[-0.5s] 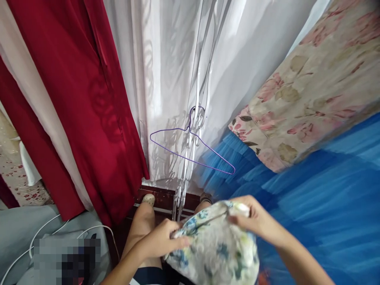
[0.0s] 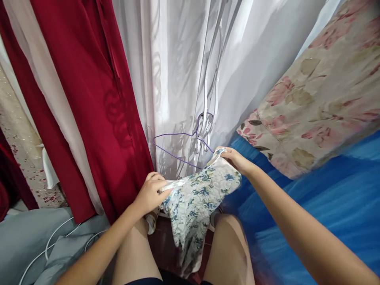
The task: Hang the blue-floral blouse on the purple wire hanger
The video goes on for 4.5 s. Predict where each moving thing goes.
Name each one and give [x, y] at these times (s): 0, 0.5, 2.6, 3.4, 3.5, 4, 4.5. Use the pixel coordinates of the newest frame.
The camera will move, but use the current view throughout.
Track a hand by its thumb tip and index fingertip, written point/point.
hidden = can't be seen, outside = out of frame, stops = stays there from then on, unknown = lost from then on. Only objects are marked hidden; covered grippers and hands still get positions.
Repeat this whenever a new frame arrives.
blue-floral white blouse: [196, 202] [194, 181] [191, 192] [197, 200] [198, 201] stops
left hand: [172, 189]/[167, 194] [158, 153]/[160, 148] [160, 208]/[178, 206] [190, 242]/[187, 231] [190, 244]/[187, 234] [200, 252]/[191, 243] [188, 241]/[180, 226]
right hand: [219, 154]/[219, 154] [221, 155]/[219, 155] [248, 176]/[249, 147] [206, 219]/[211, 232] [210, 218]/[217, 233] [221, 227]/[220, 227] [216, 230]/[214, 231]

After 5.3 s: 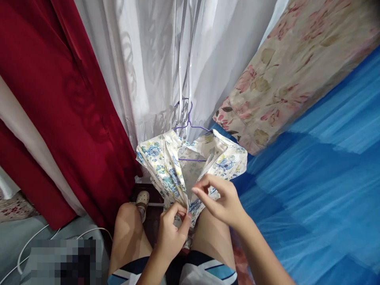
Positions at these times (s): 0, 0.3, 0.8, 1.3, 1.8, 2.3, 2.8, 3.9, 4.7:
blue-floral white blouse: [185, 176] [185, 178] [186, 175] [187, 175] [188, 181] [191, 169] [184, 166] [202, 221] [193, 209]
left hand: [187, 214]/[186, 220] [185, 217]/[185, 222] [189, 216]/[189, 222] [190, 223]/[188, 229] [193, 143]/[195, 147] [197, 144]/[198, 149] [134, 134]/[136, 135] [201, 198]/[200, 202] [162, 211]/[158, 210]
right hand: [194, 190]/[198, 194] [190, 209]/[188, 201] [195, 208]/[194, 209] [192, 139]/[194, 145] [194, 155]/[193, 159] [200, 143]/[199, 154] [187, 169]/[194, 178] [199, 206]/[197, 203] [208, 180]/[212, 183]

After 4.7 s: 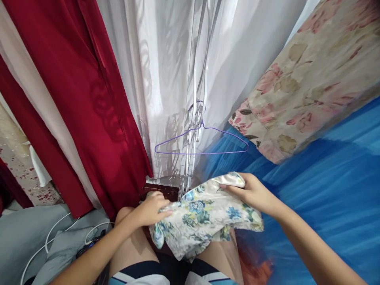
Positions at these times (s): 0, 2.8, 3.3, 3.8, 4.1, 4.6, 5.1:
blue-floral white blouse: [205, 218] hidden hidden hidden [179, 191] [184, 183] [186, 185]
purple wire hanger: [202, 139] hidden hidden [193, 142] stops

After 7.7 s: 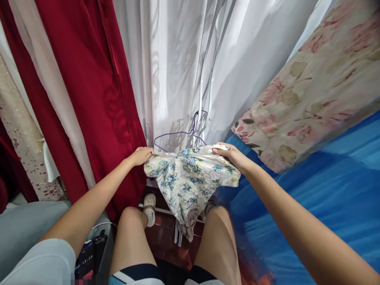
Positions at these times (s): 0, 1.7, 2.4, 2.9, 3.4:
blue-floral white blouse: [190, 180] [162, 212] [192, 187] [191, 195] [195, 197]
purple wire hanger: [190, 140] hidden [207, 133] stops
right hand: [214, 150]/[217, 152] [217, 197]/[216, 169] [236, 167]/[240, 142] [225, 192]/[227, 180] [195, 206]/[195, 218]

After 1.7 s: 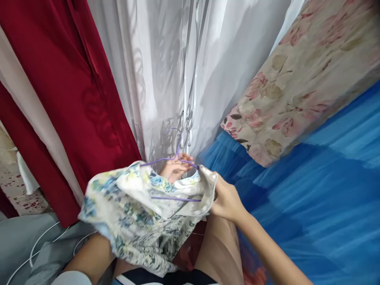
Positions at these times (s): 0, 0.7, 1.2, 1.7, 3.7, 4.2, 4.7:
blue-floral white blouse: [151, 218] [183, 188] [183, 196] [186, 198] [193, 178] stops
right hand: [205, 197]/[202, 169] [222, 165]/[224, 139] [211, 193]/[213, 180] [183, 209]/[183, 222] unknown

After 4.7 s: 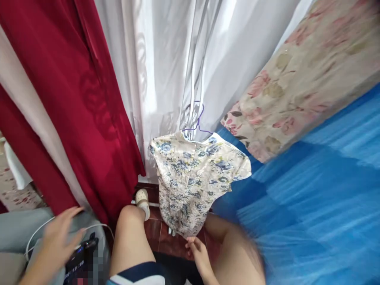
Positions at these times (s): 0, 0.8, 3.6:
blue-floral white blouse: [191, 178] [190, 179] [201, 197]
left hand: [87, 228]/[90, 213] [202, 147]/[202, 150] unknown
right hand: [190, 237]/[189, 242] [204, 149]/[201, 156] [218, 176]/[217, 175]

